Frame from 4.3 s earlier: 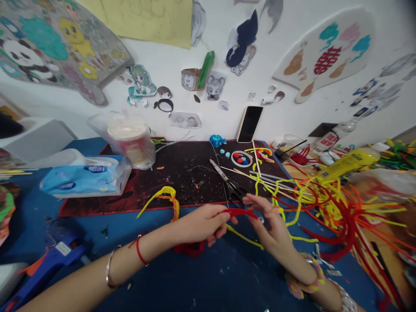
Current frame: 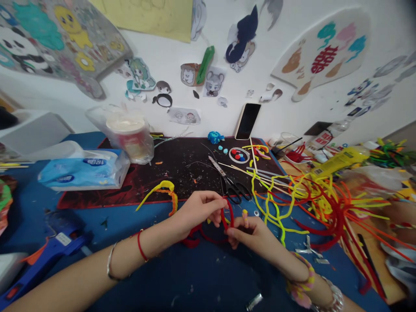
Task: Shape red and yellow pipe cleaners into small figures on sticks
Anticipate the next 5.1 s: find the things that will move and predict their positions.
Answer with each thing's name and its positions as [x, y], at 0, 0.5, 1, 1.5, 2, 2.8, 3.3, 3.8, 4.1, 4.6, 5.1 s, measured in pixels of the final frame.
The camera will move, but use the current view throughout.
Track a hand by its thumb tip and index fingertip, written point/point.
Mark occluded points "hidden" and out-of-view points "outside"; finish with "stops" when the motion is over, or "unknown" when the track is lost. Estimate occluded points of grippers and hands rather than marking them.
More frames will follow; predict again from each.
red pipe cleaner (folded bundle): [228, 214] [234, 220] [231, 224] [229, 225] [229, 229] [229, 213] [230, 218] [232, 223] [235, 224] stops
left hand: [229, 202]/[227, 211] [234, 211]/[234, 211] [235, 208]/[239, 206] [234, 207]/[236, 207] [235, 209]/[237, 210] [234, 207]/[232, 215] [236, 214]/[234, 220] [238, 217]/[232, 228] [235, 222]/[229, 233] [233, 224]/[233, 242] [239, 233]/[234, 244]
right hand: [226, 231]/[231, 239] [230, 238]/[233, 247] [228, 240]/[232, 251] [226, 241]/[229, 251] [228, 246]/[223, 257] [238, 225]/[233, 223] unknown

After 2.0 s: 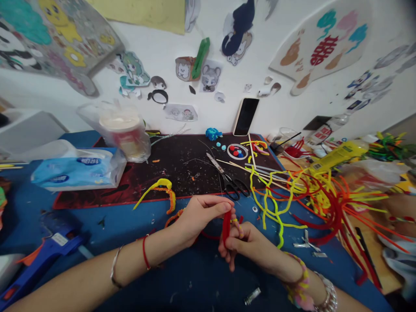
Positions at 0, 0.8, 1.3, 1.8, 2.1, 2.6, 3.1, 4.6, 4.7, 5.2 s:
red pipe cleaner (folded bundle): [226, 225] [226, 210] [228, 214] [230, 219] [232, 220] [233, 224] [233, 222] [233, 210] [231, 205] [223, 197]
black-handled scissors: [223, 173] [223, 173] [223, 173] [223, 173] [223, 173] [223, 173] [223, 173] [223, 173] [227, 177] [241, 179]
left hand: [232, 206]/[234, 207] [231, 204]/[229, 211] [233, 211]/[232, 217] [235, 214]/[230, 225] [232, 218]/[227, 229] [230, 221]/[230, 238] [236, 230]/[232, 240] [234, 214]/[235, 215] [232, 210]/[232, 209] [226, 203]/[221, 201]
right hand: [226, 243]/[220, 253] [236, 221]/[231, 220] unknown

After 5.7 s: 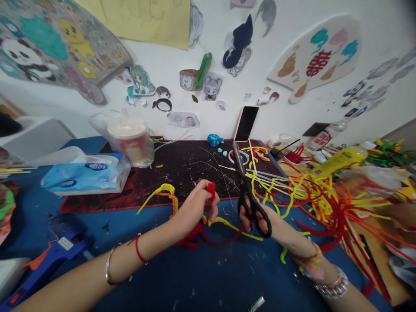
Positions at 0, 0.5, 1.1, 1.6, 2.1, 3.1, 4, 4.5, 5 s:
red pipe cleaner (folded bundle): [211, 190] [202, 174] [203, 172] [204, 172] [206, 174] [219, 181] [218, 184] [217, 186] [222, 191]
black-handled scissors: [243, 185] [229, 215] [227, 215] [228, 214] [231, 214] [234, 218] [235, 219] [235, 221] [236, 226]
left hand: [210, 196]/[212, 197] [202, 180]/[203, 183] [202, 176]/[203, 177] [200, 174]/[203, 176] [202, 177]/[208, 181] [211, 188]/[217, 190] [212, 193]/[212, 197] [209, 193]/[205, 200] [214, 198]/[212, 204]
right hand: [266, 225]/[244, 215] [270, 279]/[241, 247] [267, 268]/[236, 245] [281, 267]/[230, 247] [274, 260]/[230, 244] [266, 259]/[224, 237] [273, 259]/[235, 251] [267, 256]/[241, 254] [270, 265]/[233, 259]

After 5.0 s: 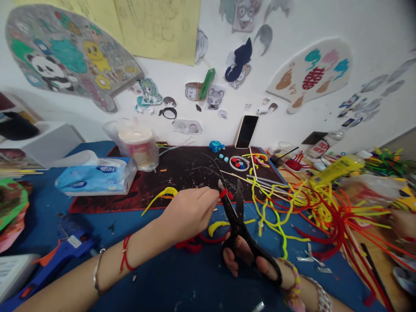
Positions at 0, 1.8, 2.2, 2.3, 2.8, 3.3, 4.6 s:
red pipe cleaner (folded bundle): [224, 194] [222, 197] [221, 198] [220, 197] [225, 220] [229, 227] [233, 222]
black-handled scissors: [237, 225] [236, 220] [256, 199] [254, 191] [228, 186] stops
left hand: [216, 200]/[214, 206] [215, 199]/[218, 203] [216, 199]/[218, 203] [216, 198]/[217, 202] [220, 218]/[229, 219] [227, 225]/[226, 218] [238, 233]/[239, 223]
right hand: [268, 263]/[233, 260] [261, 250]/[249, 263] [257, 227]/[244, 228] [245, 214]/[245, 212] [243, 211]/[241, 198] [235, 228]/[229, 223] [237, 227]/[234, 235]

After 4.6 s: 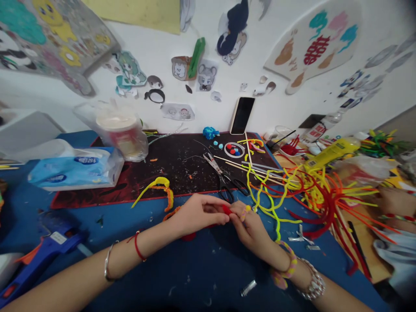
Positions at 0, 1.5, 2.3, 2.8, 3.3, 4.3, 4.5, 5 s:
red pipe cleaner (folded bundle): [226, 210] [226, 213] [226, 215] [226, 215] [228, 217] [227, 219] stops
left hand: [230, 220]/[231, 210] [229, 210]/[226, 215] [231, 216]/[230, 216] [227, 218]/[228, 212] [223, 220]/[217, 224] [232, 211]/[228, 218] [233, 214]/[230, 221] [232, 210]/[234, 228]
right hand: [230, 215]/[227, 222] [233, 209]/[231, 212] [232, 210]/[229, 213] [230, 212]/[231, 213] [233, 212]/[235, 215] [234, 213]/[235, 217] [232, 213]/[232, 217] [234, 212]/[236, 214]

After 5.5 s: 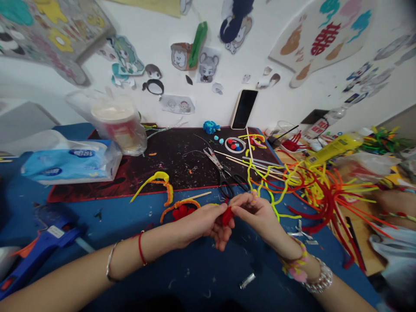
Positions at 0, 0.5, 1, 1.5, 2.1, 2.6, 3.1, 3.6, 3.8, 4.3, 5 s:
red pipe cleaner (folded bundle): [226, 217] [247, 257] [239, 233] [229, 209] [224, 199] [224, 200] [223, 202] [224, 200] [225, 201] [227, 208] [229, 207]
red pipe cleaner (curved strand): hidden [212, 215] hidden hidden [230, 207] [232, 208] hidden hidden hidden [237, 245] [235, 225]
left hand: [230, 204]/[233, 227] [242, 258]/[243, 276] [233, 236]/[233, 236] [226, 210]/[225, 223] [225, 197]/[224, 210] [228, 204]/[230, 215] [231, 210]/[233, 212] [228, 203]/[229, 218] [229, 208]/[228, 225] [217, 213]/[221, 219] [217, 216]/[217, 217]
right hand: [233, 208]/[236, 209] [224, 210]/[217, 202] [222, 223]/[218, 222] [234, 209]/[225, 206] [240, 206]/[233, 200] [238, 209]/[234, 204] [233, 213]/[227, 207] [234, 211]/[229, 203] [235, 210]/[229, 204] [231, 214]/[229, 215] [229, 211]/[237, 209]

